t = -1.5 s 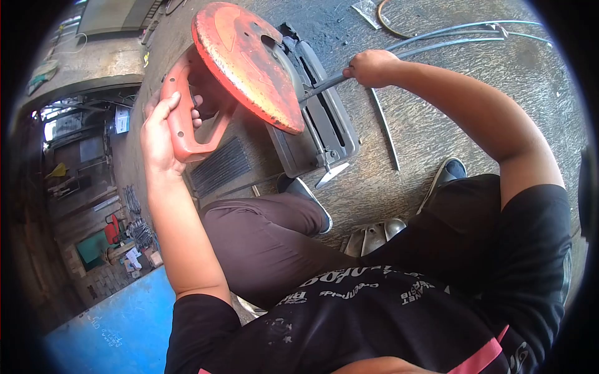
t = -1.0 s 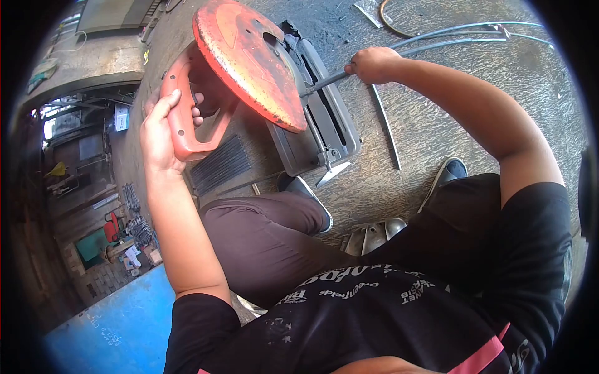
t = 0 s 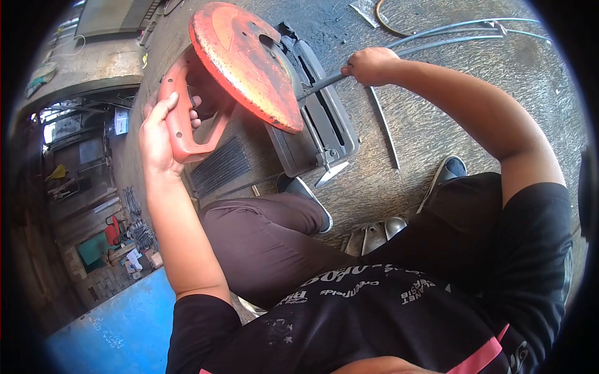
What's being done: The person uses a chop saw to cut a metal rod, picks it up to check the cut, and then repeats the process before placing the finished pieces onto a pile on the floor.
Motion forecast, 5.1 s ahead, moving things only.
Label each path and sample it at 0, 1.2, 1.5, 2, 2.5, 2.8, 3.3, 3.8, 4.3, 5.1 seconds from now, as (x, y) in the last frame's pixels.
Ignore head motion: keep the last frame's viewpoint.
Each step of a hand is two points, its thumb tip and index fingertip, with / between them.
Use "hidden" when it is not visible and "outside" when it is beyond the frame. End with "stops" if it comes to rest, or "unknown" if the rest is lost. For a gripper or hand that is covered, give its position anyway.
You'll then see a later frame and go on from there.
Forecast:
short steel rod: (366, 65) (246, 95) (138, 231) (144, 236) (120, 216) (261, 96) (349, 134) (343, 136) stops
red chop saw head: (232, 79) (158, 118) (117, 163) (117, 163) (117, 163) (117, 163) (224, 89) (227, 82) stops
left hand: (174, 94)/(178, 84) (144, 102)/(136, 88) (93, 252)/(96, 227) (83, 268)/(88, 249) (67, 204)/(70, 191) (117, 102)/(121, 87) (174, 86)/(173, 82) (173, 85)/(170, 84) (172, 83)/(171, 81) (174, 84)/(168, 79)
right hand: (343, 69)/(358, 72) (230, 62)/(258, 106) (144, 189)/(186, 228) (199, 239)/(212, 210) (93, 191)/(122, 187) (231, 47)/(231, 65) (337, 109)/(336, 118) (328, 118)/(328, 132) (326, 119)/(328, 132) (326, 119)/(332, 126)

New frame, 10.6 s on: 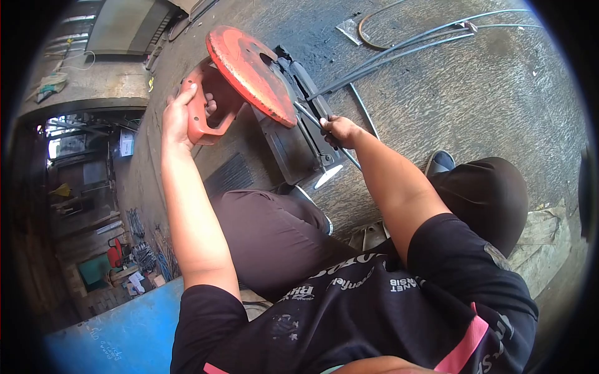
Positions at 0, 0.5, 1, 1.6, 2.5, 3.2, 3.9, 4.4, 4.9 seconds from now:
short steel rod: (335, 139) (335, 140) (333, 142) (332, 142) (331, 143) (350, 138) (131, 174) (150, 184) (143, 191)
red chop saw head: (241, 84) (241, 84) (241, 84) (240, 85) (240, 84) (240, 85) (99, 186) stops
left hand: (195, 85)/(191, 84) (195, 84)/(195, 83) (194, 84)/(194, 84) (195, 85)/(193, 85) (195, 85)/(195, 84) (192, 84)/(190, 86) (95, 177)/(98, 143) (85, 179)/(95, 168) (95, 199)/(92, 189)
right hand: (318, 120)/(321, 128) (316, 124)/(322, 130) (317, 125)/(318, 136) (315, 124)/(319, 131) (315, 125)/(318, 132) (335, 107)/(335, 118) (103, 119)/(119, 134) (181, 191)/(194, 164) (173, 190)/(185, 171)

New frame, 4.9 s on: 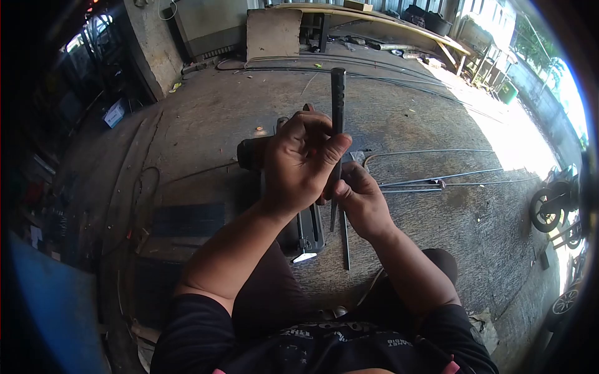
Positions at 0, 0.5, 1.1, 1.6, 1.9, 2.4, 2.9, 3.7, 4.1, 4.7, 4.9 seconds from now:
short steel rod: (336, 168) (319, 180) (399, 143) (383, 192) (379, 192) (369, 191) stops
red chop saw head: (284, 129) (284, 129) (284, 129) (340, 154) (344, 157) (341, 155) (340, 154) (336, 154) (334, 154) stops
left hand: (345, 143)/(335, 133) (217, 102)/(322, 88) (266, 103)/(270, 106) (297, 134)/(290, 145) (294, 135)/(286, 136) stops
right hand: (334, 184)/(330, 180) (324, 188)/(312, 196) (397, 130)/(386, 134) (363, 187)/(370, 191) (358, 187)/(363, 191) (351, 186)/(357, 189) stops

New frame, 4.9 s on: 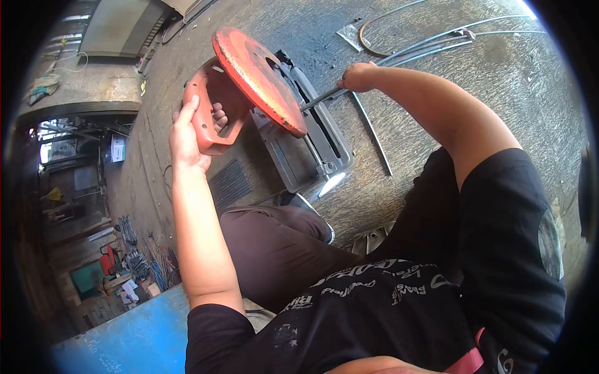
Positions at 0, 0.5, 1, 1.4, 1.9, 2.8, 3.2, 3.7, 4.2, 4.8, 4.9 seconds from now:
short steel rod: (364, 78) (364, 77) (364, 77) (365, 77) (381, 72) outside (226, 24) (182, 103) (198, 147) (305, 74) (327, 88)
red chop saw head: (245, 92) (245, 91) (245, 92) (238, 86) (229, 79) (201, 79) (201, 79) (201, 79) (201, 79) (201, 79) (211, 75)

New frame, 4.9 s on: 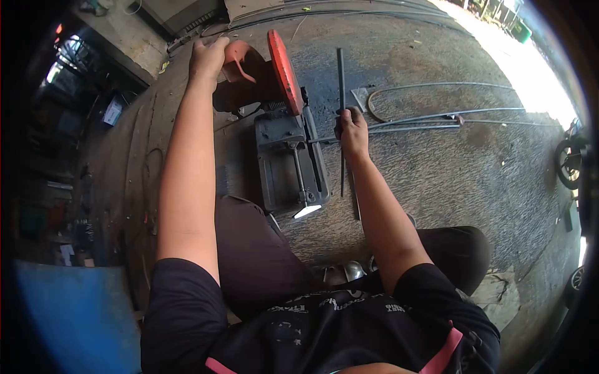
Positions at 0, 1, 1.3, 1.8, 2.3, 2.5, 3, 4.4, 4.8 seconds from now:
short steel rod: (343, 122) (328, 173) (328, 173) (327, 173) stops
left hand: (223, 39)/(218, 40) (240, 44)/(249, 49) stops
right hand: (344, 108)/(338, 115) (322, 156)/(320, 163) (320, 156)/(319, 164) (320, 157)/(322, 165) (316, 159)/(322, 163) (314, 159)/(321, 163) (318, 154)/(314, 162) stops

